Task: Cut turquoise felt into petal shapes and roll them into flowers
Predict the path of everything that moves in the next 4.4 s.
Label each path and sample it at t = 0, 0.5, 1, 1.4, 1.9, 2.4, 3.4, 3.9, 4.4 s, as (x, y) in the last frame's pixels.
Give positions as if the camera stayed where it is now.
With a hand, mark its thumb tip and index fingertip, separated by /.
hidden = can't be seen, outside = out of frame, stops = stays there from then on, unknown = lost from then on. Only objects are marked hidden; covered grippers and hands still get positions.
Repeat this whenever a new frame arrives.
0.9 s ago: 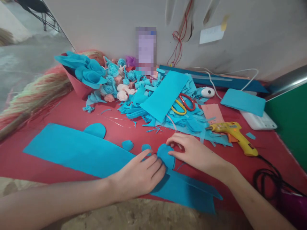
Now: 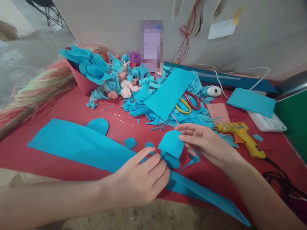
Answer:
large turquoise felt petal stack: (172, 144) (173, 147) (174, 148) (169, 155) stops
ragged turquoise felt offcut: (193, 159) (192, 161) (193, 159) (191, 162) (193, 168) (193, 169) hidden hidden hidden
left hand: (163, 176)/(165, 171) (162, 177)/(166, 172) (163, 178)/(165, 173) (163, 181)/(166, 175) (166, 184)/(167, 181) (164, 178)/(166, 175) (163, 178)/(166, 173) (161, 171)/(166, 167) (159, 162)/(163, 158)
right hand: (178, 137)/(175, 131) (177, 140)/(172, 134) (176, 141)/(169, 135) (175, 146)/(170, 142) (177, 146)/(171, 142) (187, 153)/(182, 147) (198, 106)/(192, 104) (174, 149)/(166, 145) (178, 165)/(172, 161)

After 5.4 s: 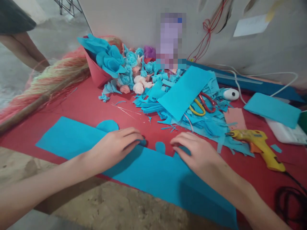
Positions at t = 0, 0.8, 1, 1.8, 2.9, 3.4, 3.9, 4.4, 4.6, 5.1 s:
small turquoise felt petal: (142, 142) (141, 142) (141, 142) (167, 123) (162, 131) (160, 137) (162, 138) (159, 142) (155, 148) (140, 151)
small turquoise felt petal: (160, 148) (159, 148) (161, 146) (170, 132) (166, 136) (163, 139) (164, 140) (162, 143) (164, 145) (161, 150)
left hand: (139, 143)/(143, 141) (141, 141)/(142, 138) (140, 140)/(143, 142) (167, 129)/(165, 123) (163, 138)/(163, 137) (159, 141)/(159, 138) (160, 140)/(161, 139) (158, 144)/(160, 145) (155, 147)/(156, 148) (146, 152)/(146, 153)
right hand: (176, 146)/(172, 149) (166, 147)/(162, 147) (165, 146)/(159, 143) (172, 132)/(174, 126) (168, 138)/(166, 133) (167, 143)/(163, 136) (167, 142)/(162, 137) (165, 145)/(165, 148) (169, 144)/(168, 147) (165, 146)/(164, 149)

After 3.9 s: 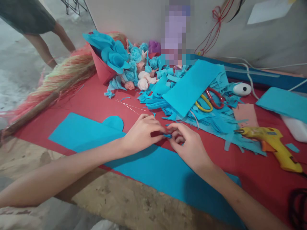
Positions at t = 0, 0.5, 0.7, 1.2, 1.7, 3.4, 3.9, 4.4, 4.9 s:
small turquoise felt petal: (166, 134) (163, 138) (159, 143) (145, 146) (148, 141) (170, 145) stops
small turquoise felt petal: (169, 136) (166, 139) (169, 141) (166, 146) (166, 144) hidden hidden hidden hidden
rectangular turquoise felt sheet: (190, 87) (190, 87) (190, 87) (190, 87) (190, 87) (195, 93) (195, 114) (219, 120) (286, 81)
left hand: (164, 136)/(166, 135) (162, 140)/(164, 140) (159, 142)/(161, 143) (150, 147)/(150, 148) (154, 143)/(155, 141) unknown
right hand: (171, 138)/(167, 132) (169, 140)/(170, 143) (174, 140)/(172, 143) (169, 142)/(168, 144) (171, 143)/(169, 146) (230, 57)/(236, 40) outside/(271, 50) outside/(272, 62) unknown

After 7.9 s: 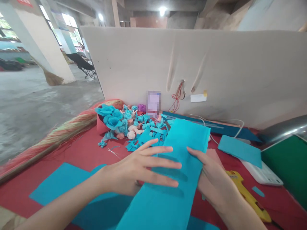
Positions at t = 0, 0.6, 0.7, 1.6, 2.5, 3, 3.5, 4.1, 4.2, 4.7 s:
rectangular turquoise felt sheet: (173, 179) (175, 159) (180, 164) (176, 161) (177, 164) (187, 154) (184, 155) (176, 149) (178, 154) (179, 151)
left hand: (148, 174)/(182, 189) (163, 169)/(162, 172) (165, 175)/(165, 177) (166, 173)/(157, 181) (166, 174)/(154, 182) (163, 165)/(158, 151) (163, 161)/(157, 169) (155, 148)/(148, 155) (156, 150)/(148, 157) (154, 145)/(151, 142)
right hand: (184, 146)/(176, 142) (189, 154)/(186, 150) (194, 153)/(188, 150) (191, 160)/(182, 145) unknown

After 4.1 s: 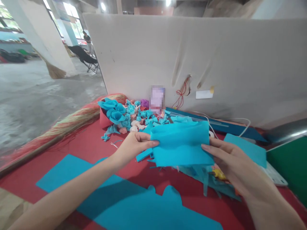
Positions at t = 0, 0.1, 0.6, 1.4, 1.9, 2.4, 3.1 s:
rectangular turquoise felt sheet: (182, 145) (183, 150) (185, 147) (181, 206) (175, 216) (172, 217) (173, 208)
left hand: (160, 143)/(153, 150) (161, 145)/(152, 152) (159, 140)/(156, 137) (166, 183)/(170, 185) (170, 200)/(173, 203) (169, 206)/(174, 207) (166, 193)/(168, 193)
right hand: (200, 143)/(194, 135) (199, 148)/(194, 140) (203, 145)/(209, 157) (177, 166)/(175, 170) (167, 189)/(165, 190) (169, 193)/(174, 204) (186, 163)/(189, 177)

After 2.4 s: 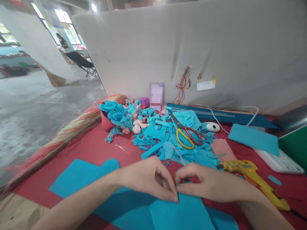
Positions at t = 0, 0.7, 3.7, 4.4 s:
rectangular turquoise felt sheet: (181, 214) (181, 205) (189, 167) (177, 154)
left hand: (177, 204)/(183, 204) (173, 190)/(175, 190) (168, 150)/(172, 138) (167, 146)/(167, 152)
right hand: (176, 190)/(182, 200) (191, 159)/(196, 173) (197, 128)/(191, 135) (187, 143)/(177, 137)

